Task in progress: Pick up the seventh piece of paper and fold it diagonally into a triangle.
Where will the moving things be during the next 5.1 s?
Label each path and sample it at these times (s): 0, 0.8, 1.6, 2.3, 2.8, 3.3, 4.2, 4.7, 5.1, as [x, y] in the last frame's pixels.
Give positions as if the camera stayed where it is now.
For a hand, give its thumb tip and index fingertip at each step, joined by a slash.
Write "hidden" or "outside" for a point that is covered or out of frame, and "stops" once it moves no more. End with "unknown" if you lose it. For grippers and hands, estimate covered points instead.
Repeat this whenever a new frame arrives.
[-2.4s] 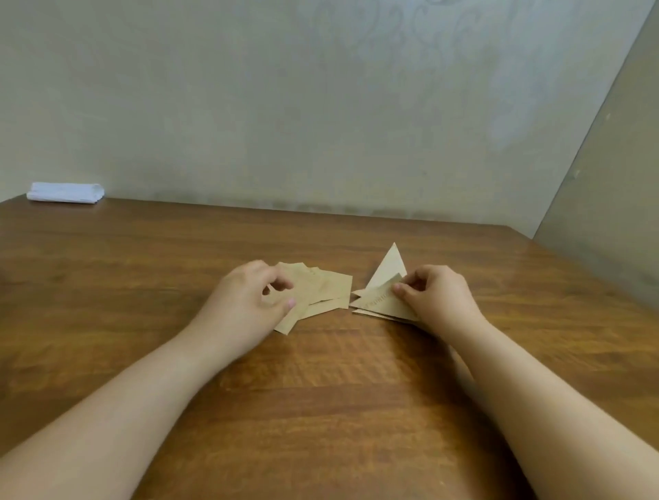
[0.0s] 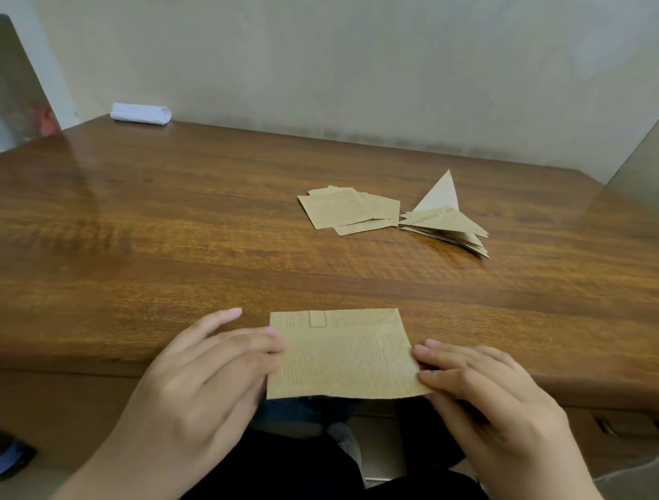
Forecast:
brown printed paper sheet: [343, 354] [331, 340] [346, 336] [350, 313] [348, 316] [357, 311] [399, 205] [391, 206] [391, 202]
left hand: [267, 362]/[281, 360] [311, 378]/[332, 383] [295, 358]/[307, 357] [322, 356]/[320, 337] [321, 365]/[317, 333] [328, 374]/[322, 337] [377, 189]/[369, 188] [375, 188]/[381, 185] [375, 187]/[380, 185]
right hand: [430, 376]/[422, 381] [391, 415]/[373, 328] [363, 361]/[350, 364] [350, 297]/[361, 311] [347, 295]/[367, 309] [326, 308]/[321, 283] [380, 178]/[394, 199] [390, 194]/[388, 207] [383, 201]/[401, 177]

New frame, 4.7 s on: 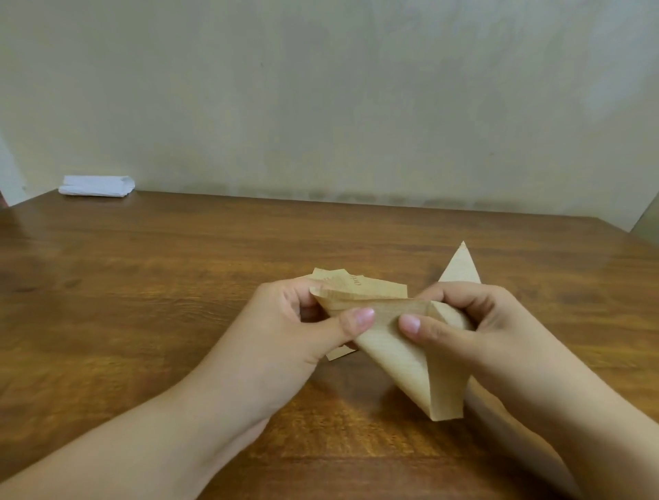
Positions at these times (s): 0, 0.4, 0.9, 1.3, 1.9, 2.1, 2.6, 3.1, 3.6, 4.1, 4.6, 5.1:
brown printed paper sheet: [405, 343] [403, 336] [421, 341] [428, 340] [425, 337] [427, 335] [426, 331] [428, 327] [427, 340] [434, 331] [430, 328] [430, 327]
left hand: [377, 317]/[385, 305] [376, 316]/[383, 305] [357, 307]/[365, 300] [352, 306]/[363, 300] [357, 310]/[364, 309] [352, 297]/[371, 306] [357, 318]/[358, 305] [347, 292]/[367, 298] [355, 323]/[372, 295] [363, 316]/[379, 287] [356, 311]/[371, 293] [355, 310]/[372, 294]
right hand: [402, 327]/[399, 336] [391, 338]/[413, 285] [415, 310]/[400, 323] [421, 296]/[408, 313] [420, 295]/[404, 308] [423, 292]/[407, 306] [430, 293]/[408, 298] [433, 291]/[410, 295] [420, 304]/[402, 310] [429, 286]/[423, 320] [423, 313]/[408, 320] [422, 308]/[406, 316]

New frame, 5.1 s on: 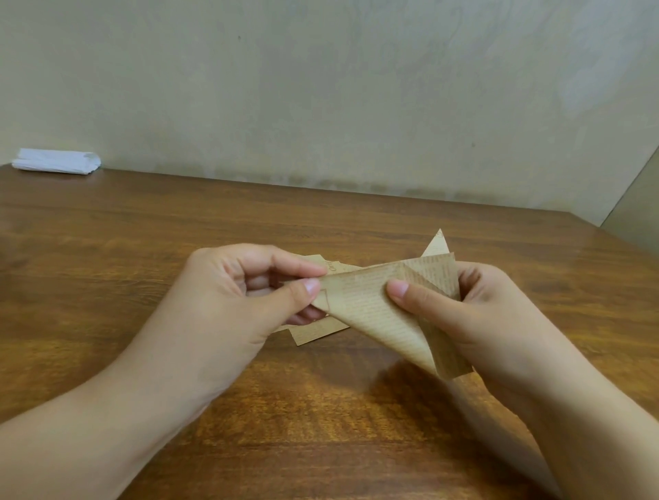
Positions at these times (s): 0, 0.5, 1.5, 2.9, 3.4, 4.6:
brown printed paper sheet: [397, 308] [405, 303] [399, 301] [400, 300] [399, 310] [385, 390]
left hand: [322, 291]/[339, 274] [323, 298]/[333, 273] [328, 292]/[331, 266] [319, 284]/[314, 268] [327, 307]/[351, 280] [339, 451]/[382, 409]
right hand: [390, 289]/[375, 298] [401, 285]/[386, 292] [397, 288]/[378, 287] [399, 286]/[381, 288] [396, 298]/[379, 304] [357, 373]/[381, 367]

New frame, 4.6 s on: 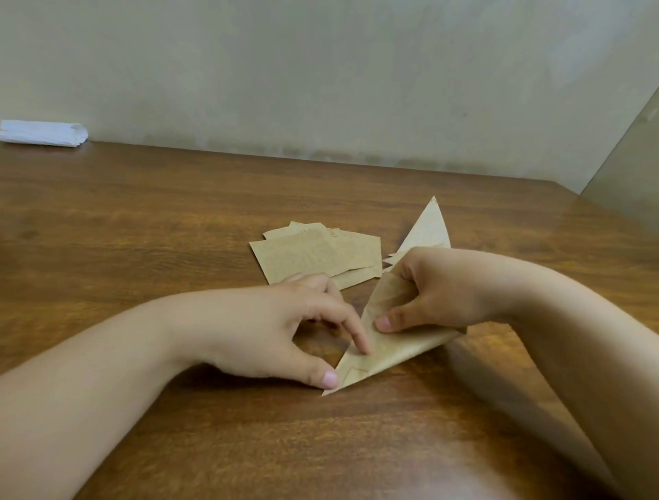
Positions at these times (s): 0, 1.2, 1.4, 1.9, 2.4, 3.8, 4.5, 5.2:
brown printed paper sheet: [389, 335] [392, 339] [392, 339] [392, 340] [390, 321] [397, 316] [400, 343] [405, 403]
left hand: [353, 383]/[389, 348] [365, 381]/[397, 338] [366, 381]/[395, 340] [363, 385]/[395, 343] [361, 395]/[369, 369] [357, 394]/[367, 366] [358, 392]/[397, 341] [311, 318]/[348, 292]
right hand: [364, 323]/[383, 319] [389, 315]/[410, 337] [389, 314]/[408, 336] [388, 316]/[410, 336] [343, 384]/[351, 394] [336, 370]/[346, 375] [434, 359]/[441, 372] outside/[395, 454]

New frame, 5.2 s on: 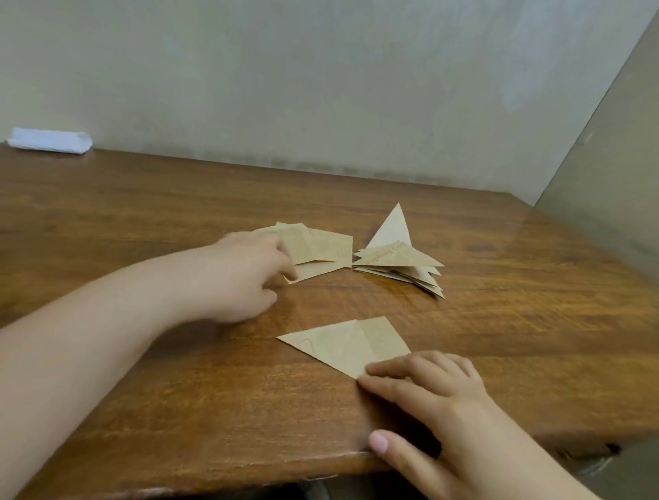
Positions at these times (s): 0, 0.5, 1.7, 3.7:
brown printed paper sheet: [356, 345] [360, 395] [353, 405] [336, 371]
left hand: [290, 292]/[321, 274] [319, 425]/[350, 369] [343, 431]/[371, 363] unknown
right hand: [366, 430]/[350, 385] [393, 484]/[362, 420] [372, 459]/[360, 455] [345, 404]/[364, 420]

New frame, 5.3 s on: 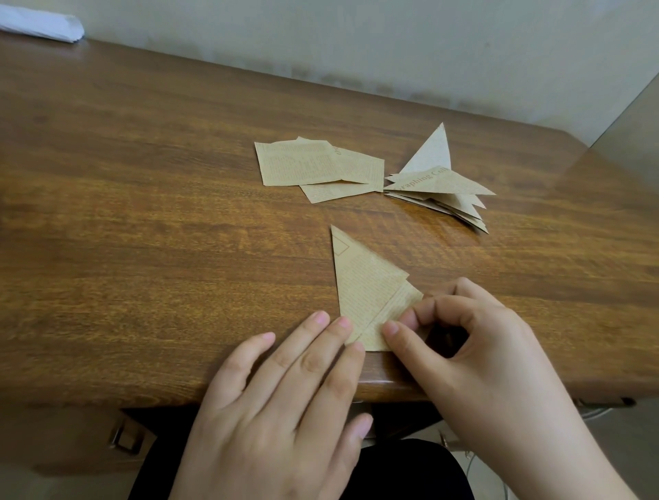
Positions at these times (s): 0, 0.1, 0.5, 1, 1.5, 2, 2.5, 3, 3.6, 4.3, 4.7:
brown printed paper sheet: [369, 297] [369, 297] [369, 297] [370, 297] [374, 297] [372, 297] [375, 301] [383, 322] [381, 325] [381, 320] [383, 305]
right hand: [381, 335]/[393, 350] [381, 335]/[393, 347] [376, 333]/[394, 347] [382, 321]/[401, 325] [402, 380]/[369, 347] [370, 350]/[381, 358] [388, 332]/[407, 357] [402, 426]/[372, 360] [349, 340]/[361, 340] [367, 321]/[385, 292] [345, 366]/[347, 370]

